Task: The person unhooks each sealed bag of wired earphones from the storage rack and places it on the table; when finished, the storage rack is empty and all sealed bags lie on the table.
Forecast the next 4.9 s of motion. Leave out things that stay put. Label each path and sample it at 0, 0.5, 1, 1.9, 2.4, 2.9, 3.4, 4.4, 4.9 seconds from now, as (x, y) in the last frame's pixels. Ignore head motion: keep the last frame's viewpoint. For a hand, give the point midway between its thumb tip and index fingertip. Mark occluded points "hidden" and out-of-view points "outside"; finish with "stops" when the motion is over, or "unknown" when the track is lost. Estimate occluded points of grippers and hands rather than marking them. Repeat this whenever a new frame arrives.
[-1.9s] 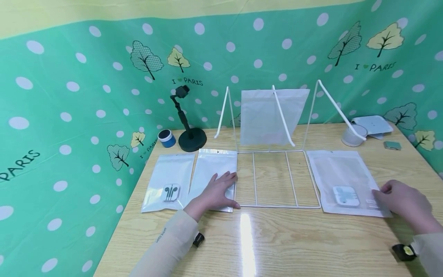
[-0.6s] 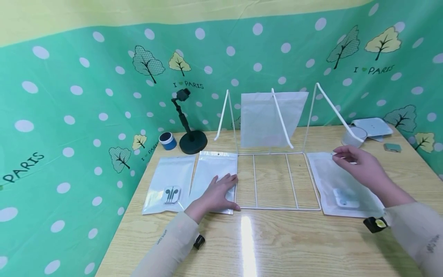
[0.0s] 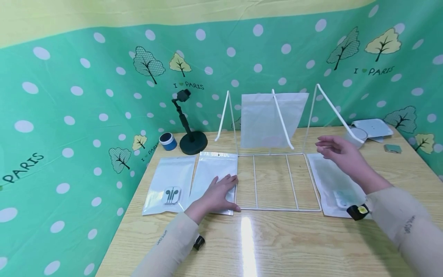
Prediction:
white sealed earphone bag: (272, 121) (272, 121) (272, 121) (274, 120) (275, 124) (277, 130) (280, 136) (288, 151) (292, 159)
right hand: (318, 142) (306, 138) (296, 136) (288, 140) (290, 139) (295, 140) (303, 145) (315, 159) (321, 166)

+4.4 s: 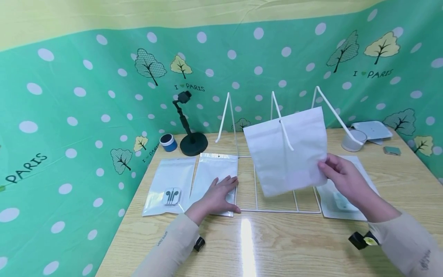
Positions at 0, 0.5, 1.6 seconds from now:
white sealed earphone bag: (288, 152) (292, 160) (303, 167)
right hand: (315, 160) (320, 168) (337, 175)

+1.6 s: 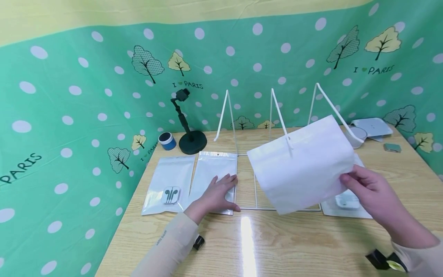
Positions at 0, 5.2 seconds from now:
white sealed earphone bag: (303, 165) (400, 186)

